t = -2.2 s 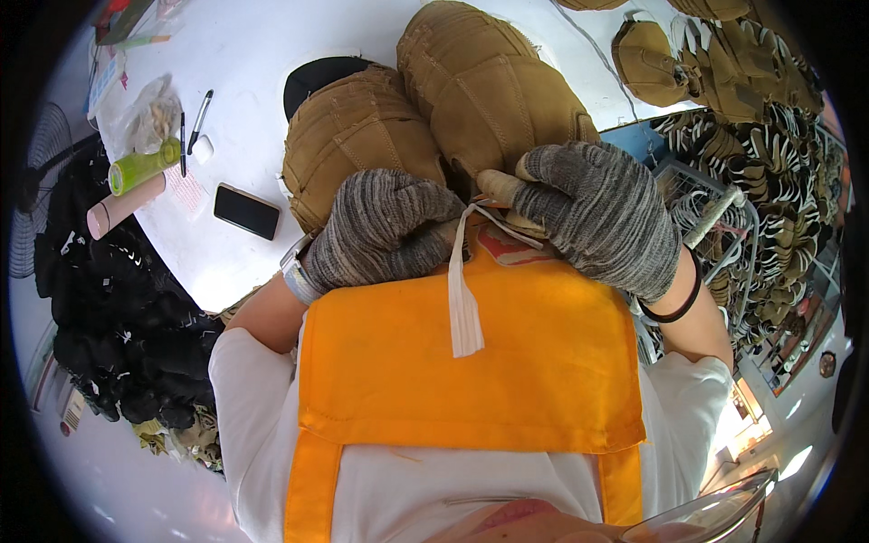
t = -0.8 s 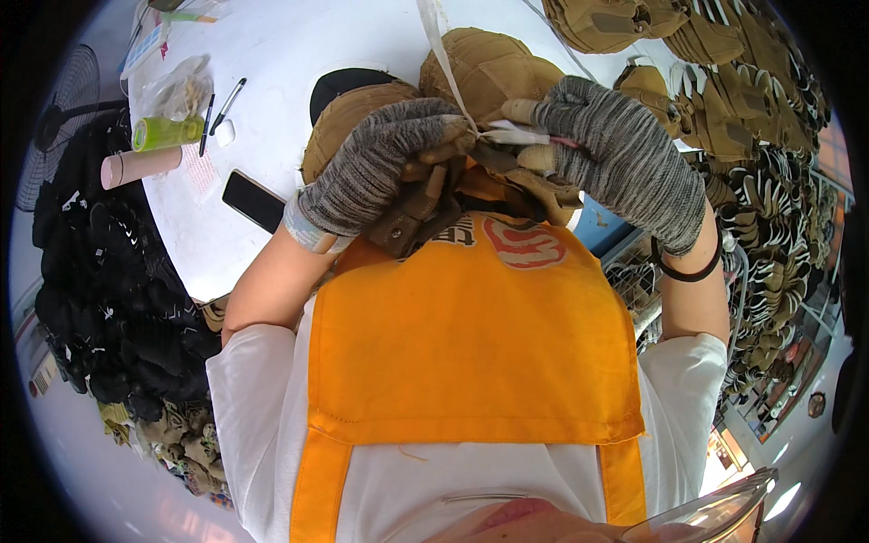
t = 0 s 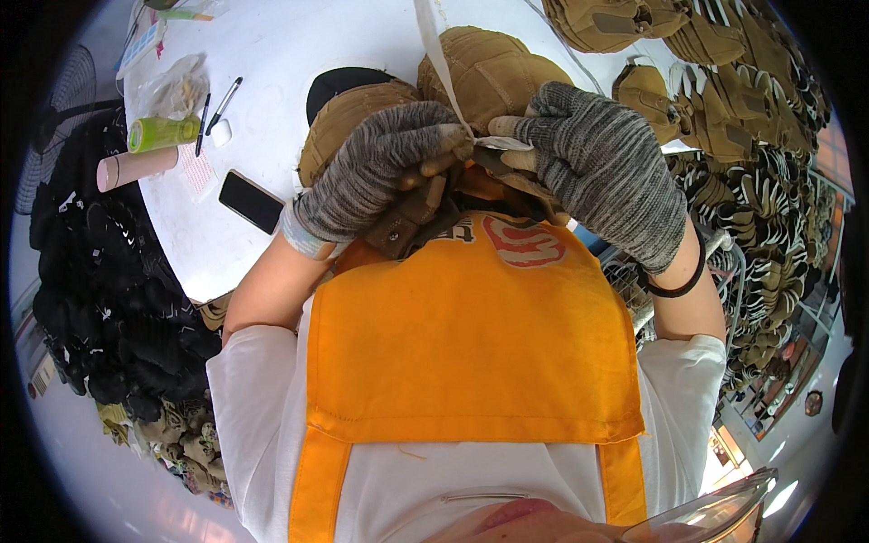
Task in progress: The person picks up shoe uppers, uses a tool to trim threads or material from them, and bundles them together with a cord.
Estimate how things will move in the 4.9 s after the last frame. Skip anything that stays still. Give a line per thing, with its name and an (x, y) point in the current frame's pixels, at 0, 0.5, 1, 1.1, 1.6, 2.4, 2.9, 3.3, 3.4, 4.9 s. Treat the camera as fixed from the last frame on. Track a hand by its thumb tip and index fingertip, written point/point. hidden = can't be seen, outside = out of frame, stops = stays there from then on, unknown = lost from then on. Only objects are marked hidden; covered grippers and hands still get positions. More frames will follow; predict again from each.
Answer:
stack of tan fabric uppers with a black piece: (353, 125) (353, 121) (352, 118) (352, 118) (349, 131) (393, 168) stops
white tying cord: (471, 136) (469, 137) (468, 137) (470, 141) (449, 115) (487, 92) outside outside outside (707, 80)
pink thread snips: (513, 143) (513, 147) (516, 157) (520, 161) (517, 115) outside hidden outside (738, 17) (746, 110)
left hand: (450, 129)/(464, 140) (449, 145)/(466, 149) (449, 142)/(463, 148) (452, 147)/(465, 155) (444, 155)/(466, 144) (407, 114)/(434, 97) outside outside outside (691, 68)/(694, 54)
right hand: (530, 161)/(505, 130) (522, 159)/(500, 121) (507, 161)/(488, 127) (512, 168)/(490, 134) (492, 162)/(484, 92) (524, 34)/(496, 67) outside (688, 10)/outside (711, 37)/(664, 14) (731, 117)/(685, 103)

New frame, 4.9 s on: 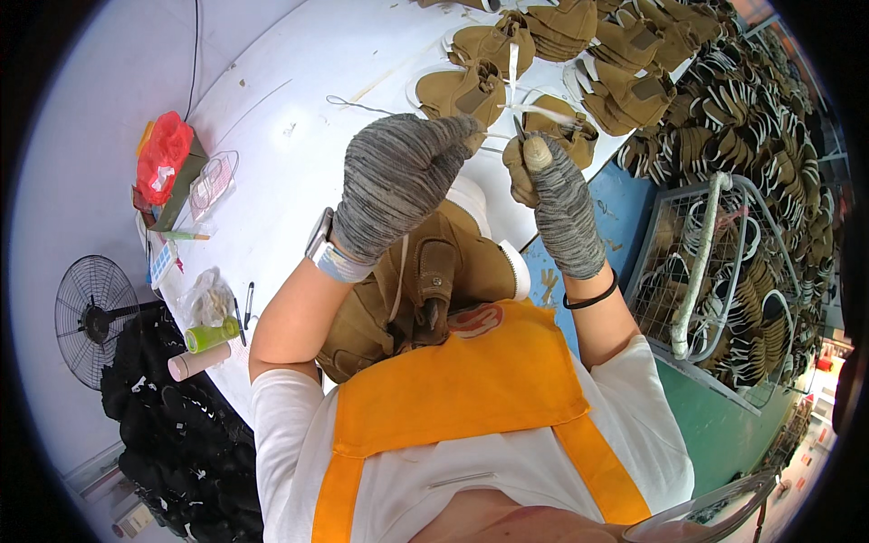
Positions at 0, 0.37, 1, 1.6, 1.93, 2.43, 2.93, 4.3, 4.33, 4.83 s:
white tying cord: (489, 136) (295, 216) (338, 177) (385, 141) (399, 162) (472, 172) (538, 32) (523, 96) (531, 91) (576, 130)
pink thread snips: (521, 133) (541, 224) (507, 256) (484, 178) stops
left hand: (465, 147)/(465, 127) (156, 151)/(171, 128) (184, 155)/(196, 141) (312, 112)/(323, 114) (310, 134)/(312, 131) (405, 119)/(411, 138) (483, 136)/(490, 143) (438, 33)/(434, 29) (446, 41)/(443, 34) (427, 48)/(425, 37)
right hand: (535, 141)/(503, 162) (534, 248)/(528, 220) (493, 275)/(493, 262) (491, 184)/(488, 176) (529, 127)/(526, 118) (532, 90)/(535, 90) (532, 39)/(511, 33) (601, 151)/(587, 143) (616, 152)/(603, 142) (655, 195)/(643, 192)

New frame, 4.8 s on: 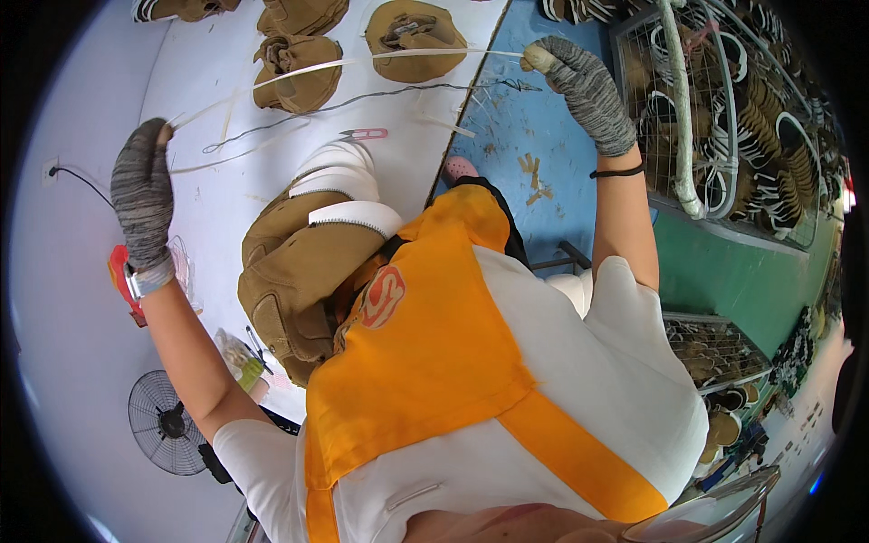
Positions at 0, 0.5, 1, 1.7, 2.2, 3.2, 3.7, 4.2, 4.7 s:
white tying cord: (346, 61) (232, 81) (174, 116) (171, 183) (173, 154) (160, 190) (149, 153) (199, 147) (221, 187)
left hand: (164, 134)/(161, 122) (127, 159)/(133, 147) (100, 191)/(113, 178) (123, 201)/(151, 171) (156, 180)/(178, 148) (106, 231)/(123, 201) (110, 233)/(120, 210) (178, 169)/(218, 173) (163, 174)/(199, 163)
right hand: (532, 58)/(522, 59) (459, 132)/(472, 124) (527, 160)/(535, 158) (195, 172)/(182, 154) (200, 157)/(204, 148) (216, 142)/(227, 144) (248, 25)/(237, 25) (252, 157)/(224, 153) (269, 179)/(245, 171)

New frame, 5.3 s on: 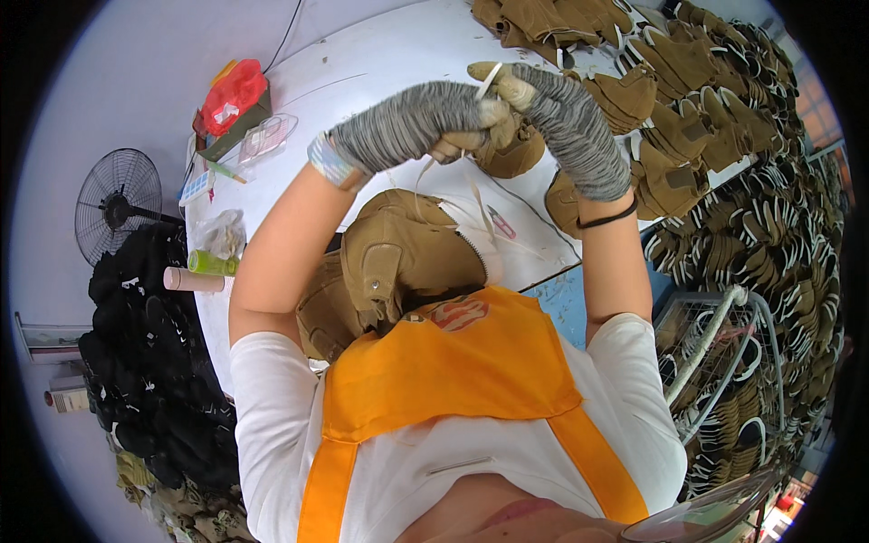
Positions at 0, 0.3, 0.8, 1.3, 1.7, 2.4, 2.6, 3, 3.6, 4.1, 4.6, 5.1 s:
white tying cord: (482, 102) (457, 157) (524, 183) (534, 132) (536, 72) (531, 96) (503, 95) (530, 103) (570, 189) (485, 180) (479, 170) (476, 157)
left hand: (499, 110)/(490, 145) (506, 96)/(490, 129) outside (538, 13)/(535, 8) (539, 43)/(533, 34) (495, 79)/(490, 60) (473, 103)/(492, 122) (457, 131)/(463, 140) (451, 187)/(446, 179) (463, 186)/(475, 172) (466, 175)/(463, 160) (463, 160)/(465, 139)
right hand: (511, 90)/(480, 80) (522, 78)/(499, 66) outside (555, 28)/outside (559, 51)/(551, 32) (542, 83)/(542, 75) (500, 127)/(499, 117) (464, 157)/(468, 153) (470, 179)/(454, 162) (499, 161)/(477, 170) (493, 165)/(479, 171) (485, 160)/(472, 165)

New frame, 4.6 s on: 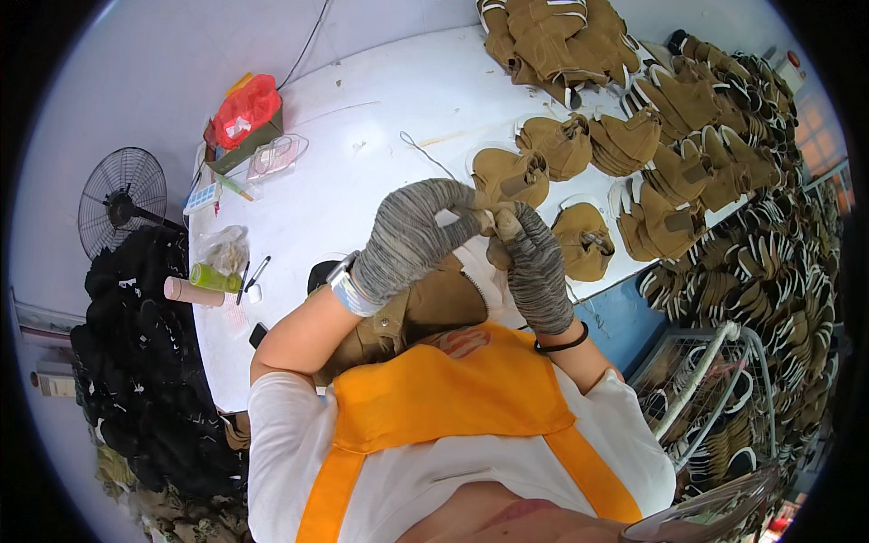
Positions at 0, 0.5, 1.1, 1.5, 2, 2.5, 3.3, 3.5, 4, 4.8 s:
stack of tan fabric uppers with white edges: (434, 299) (434, 299) (434, 299) (434, 299) (434, 299) (434, 299) (434, 299) (434, 299) (434, 299) (400, 284)
white tying cord: (489, 220) (487, 206) (487, 253) (456, 195) (489, 189) (473, 164) (505, 225) (657, 169) (622, 189) hidden
left hand: (477, 225)/(475, 209) (474, 209)/(477, 188) (482, 200)/(484, 182) (447, 144)/(455, 143) (489, 193)/(491, 173) (358, 124)/(379, 135) (381, 193)/(362, 223) (385, 151)/(385, 142) (413, 208)/(425, 167) (310, 350)/(335, 339)
right hand: (503, 217)/(489, 220) (496, 210)/(482, 212) (504, 195)/(475, 201) (475, 243)/(471, 233) (495, 192)/(489, 186) (539, 216)/(529, 202) (695, 142)/(678, 148) (681, 117)/(660, 111) (641, 224)/(643, 227) (475, 304)/(458, 284)

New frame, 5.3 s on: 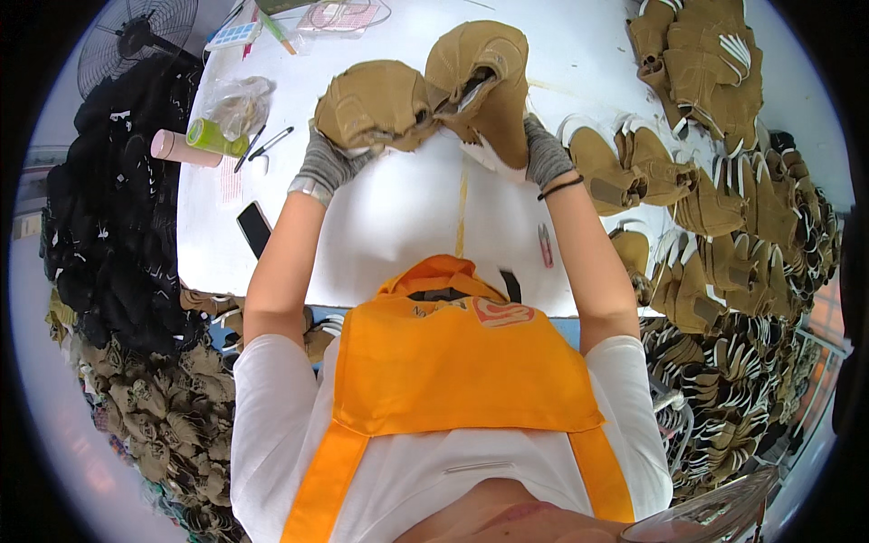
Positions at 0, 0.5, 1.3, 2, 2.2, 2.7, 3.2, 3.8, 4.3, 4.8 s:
stack of tan fabric uppers with a black piece: (373, 106) (355, 79) (375, 28) (385, 30) (383, 26) (379, 15) (358, 17) (333, 26) (344, 19) (328, 14)
stack of tan fabric uppers with white edges: (482, 84) (469, 79) (511, 51) (494, 33) (486, 28) (500, 19) (445, 0) stops
left hand: (321, 114)/(354, 109) (398, 96)/(326, 65) (393, 29)/outside (392, 23)/outside (387, 26)/outside (384, 36)/(349, 3) (379, 34)/(321, 15) (334, 10)/(312, 12) (368, 22)/outside (397, 72)/(372, 23)
right hand: (497, 128)/(487, 120) (489, 133)/(537, 89) (536, 58)/(548, 31) (501, 69)/(571, 53) (485, 24)/(534, 6) (527, 26)/(569, 13) outside (340, 27)/outside (383, 27)/(398, 3) (391, 35)/(399, 6)

